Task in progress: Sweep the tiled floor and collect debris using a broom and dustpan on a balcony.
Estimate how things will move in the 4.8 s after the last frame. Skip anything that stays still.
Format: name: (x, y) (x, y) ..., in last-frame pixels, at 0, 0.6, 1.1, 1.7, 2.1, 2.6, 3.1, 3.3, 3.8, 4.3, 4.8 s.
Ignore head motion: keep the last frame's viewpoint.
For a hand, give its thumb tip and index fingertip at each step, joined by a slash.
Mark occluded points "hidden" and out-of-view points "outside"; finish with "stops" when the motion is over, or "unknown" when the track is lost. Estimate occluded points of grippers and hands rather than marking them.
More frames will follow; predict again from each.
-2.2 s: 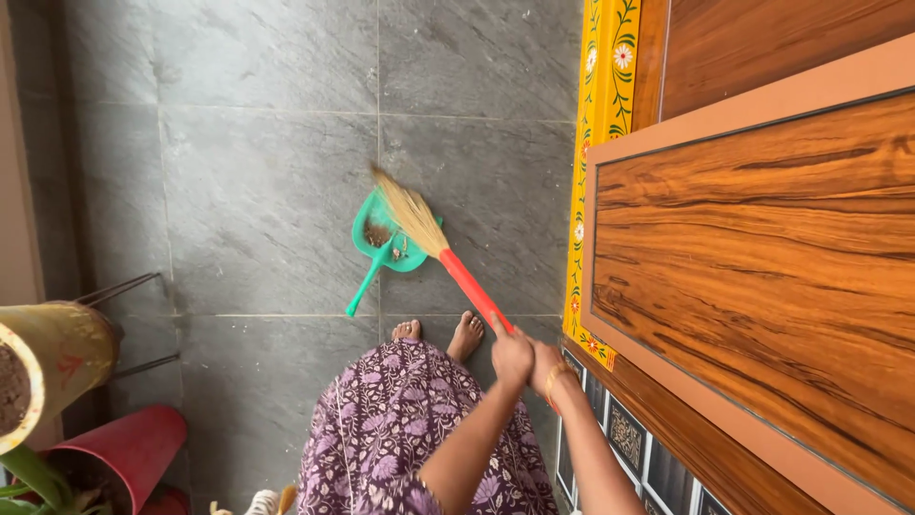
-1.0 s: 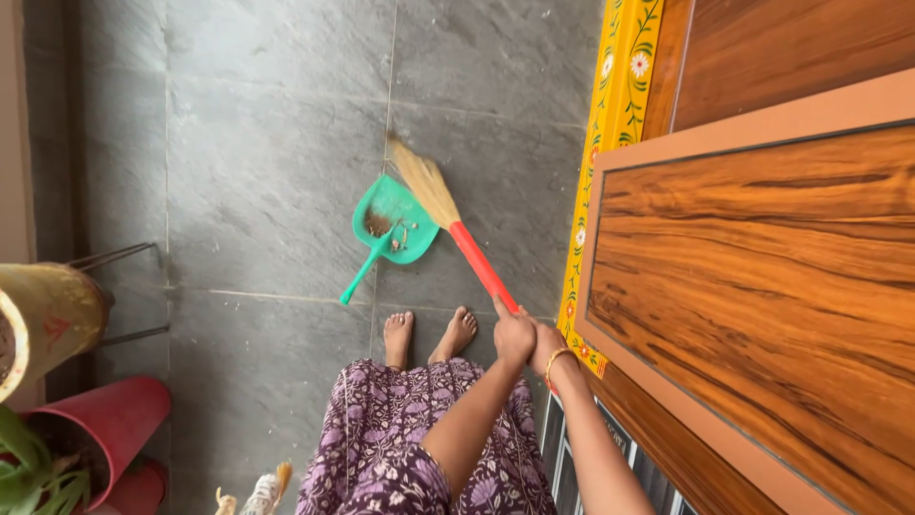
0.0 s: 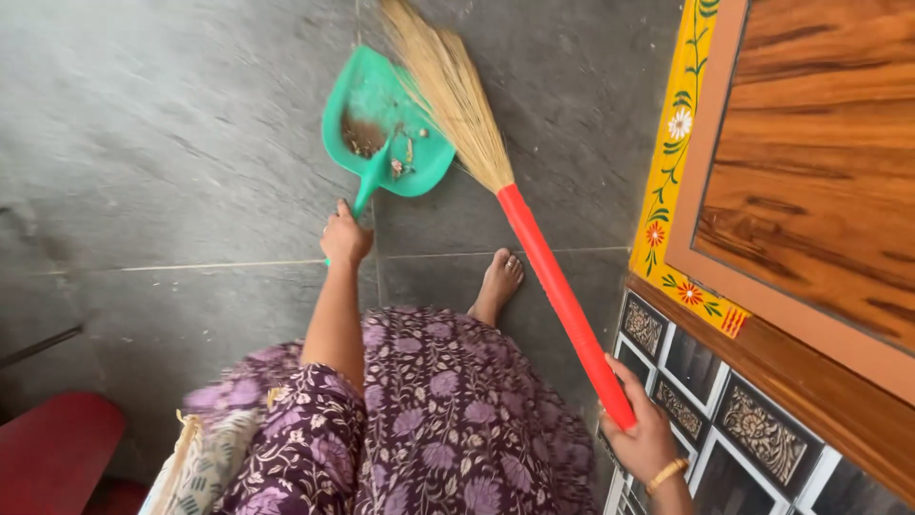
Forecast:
grass broom with red handle: (516, 209) (494, 237) (509, 282) (530, 332) (474, 352) (459, 359) (435, 383) (454, 363) (400, 269) (384, 297) (87, 101)
green plastic dustpan: (383, 137) (340, 198) (332, 195) (314, 262) (316, 256) (309, 269) stops
left hand: (369, 230)/(336, 202) (310, 281)/(307, 267) (302, 277)/(302, 261) (271, 336)/(270, 310) (277, 328)/(278, 300) (360, 337)/(347, 330) (506, 476)/(474, 452) (519, 494)/(469, 459) (457, 348)/(423, 327) (435, 427)/(437, 412) (343, 346)/(372, 325)
right hand: (606, 415)/(615, 358) (580, 419)/(596, 368) (578, 479)/(594, 436) (555, 511)/(577, 472) (554, 512)/(553, 487) outside/(557, 495) outside/(547, 502) outside/(549, 488) (517, 421)/(515, 366) (525, 509)/(534, 449) (263, 229)/(242, 155)

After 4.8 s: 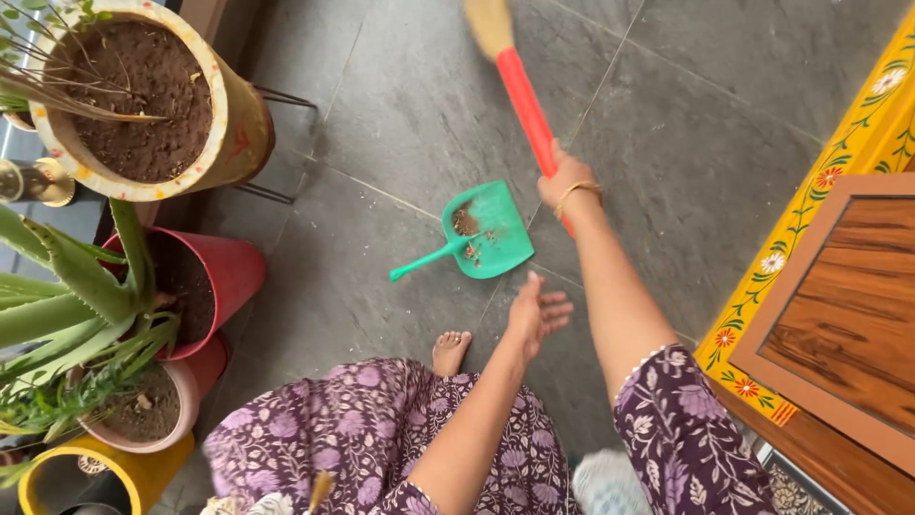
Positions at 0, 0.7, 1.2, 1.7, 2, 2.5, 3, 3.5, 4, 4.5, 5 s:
grass broom with red handle: (515, 77) (583, 267) (568, 356) (469, 181) (434, 171) (577, 316) (595, 355) (548, 346) (573, 371) (580, 364) (553, 258)
left hand: (534, 278)/(540, 281) (637, 349)/(603, 303) (627, 482)/(622, 447) (518, 252)/(473, 224) (468, 231)/(430, 201) (580, 411)/(558, 356) (600, 469)/(576, 417) (568, 441)/(538, 398) (570, 470)/(554, 421) (582, 471)/(561, 422) (568, 337)/(540, 299)
right hand: (545, 180)/(559, 137) (625, 400)/(632, 361) outside/(638, 500) (519, 311)/(523, 280) (463, 272)/(462, 260) (560, 457)/(563, 434) outside/(581, 493) (550, 494)/(561, 473) outside/(561, 496) outside/(569, 498) (566, 393)/(574, 375)

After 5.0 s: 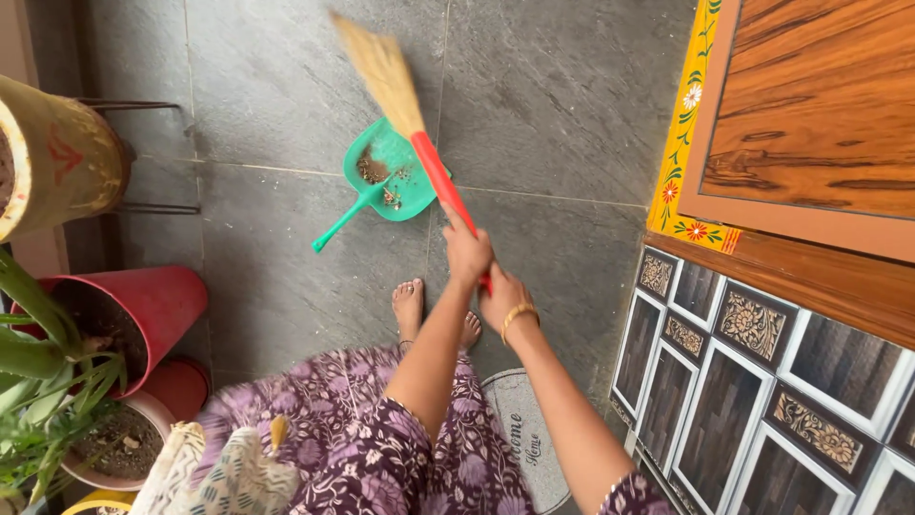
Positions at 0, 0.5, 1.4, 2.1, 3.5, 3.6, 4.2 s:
grass broom with red handle: (429, 157) (477, 200) (501, 262) (517, 247) (555, 291) (547, 272) (488, 277)
left hand: (480, 233)/(439, 205) (524, 274)/(483, 245) (530, 356)/(501, 317) (548, 338)/(515, 300) (385, 193)/(374, 164) (384, 194)/(377, 174) (486, 284)/(481, 295)
right hand: (484, 285)/(489, 265) (522, 330)/(531, 300) (519, 410)/(527, 389) (538, 395)/(546, 374) (552, 447)/(566, 445) (547, 433)/(559, 434) (529, 434)/(547, 416)

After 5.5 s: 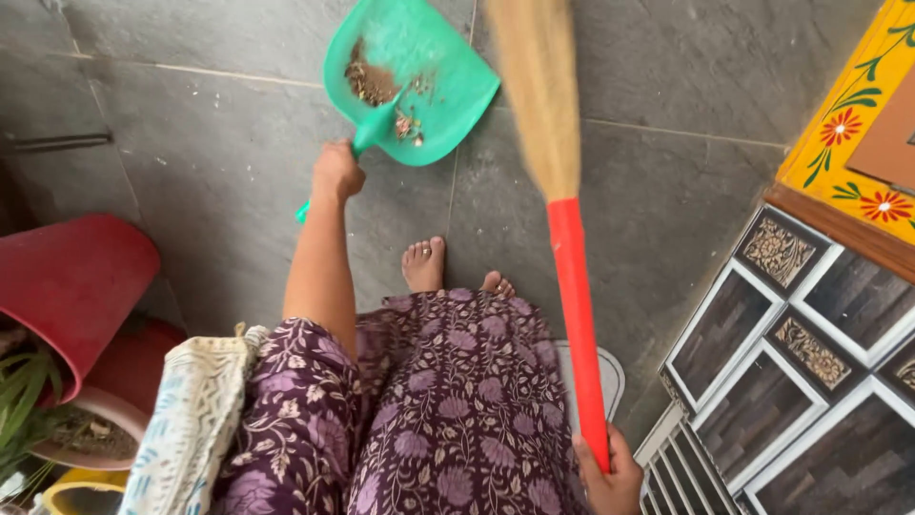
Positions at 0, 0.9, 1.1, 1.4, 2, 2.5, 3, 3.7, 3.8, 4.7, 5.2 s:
grass broom with red handle: (566, 226) outside outside hidden hidden outside outside outside outside outside outside
green plastic dustpan: (400, 89) (632, 166) (739, 294) outside hidden outside outside outside outside outside outside
white metal grille gate: (683, 475) (683, 475) (683, 475) (683, 475) (683, 475) (683, 475) (683, 475) outside outside outside outside
left hand: (348, 172)/(346, 158) (693, 339)/(635, 339) outside outside outside outside outside outside outside outside outside
right hand: (578, 443)/(591, 423) outside outside unknown

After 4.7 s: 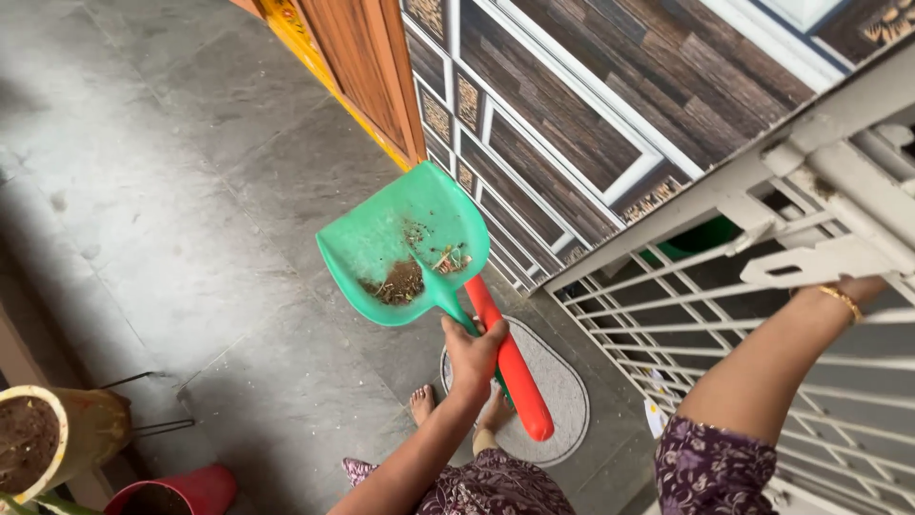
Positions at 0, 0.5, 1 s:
grass broom with red handle: (479, 293) (466, 291) (400, 320)
green plastic dustpan: (409, 250) (406, 231) (402, 238)
white metal grille gate: (758, 315) (731, 332) hidden
left hand: (503, 321)/(472, 320) (485, 327)/(454, 319) (398, 360)/(377, 332)
right hand: (907, 249)/(883, 224) (854, 282)/(843, 262) unknown

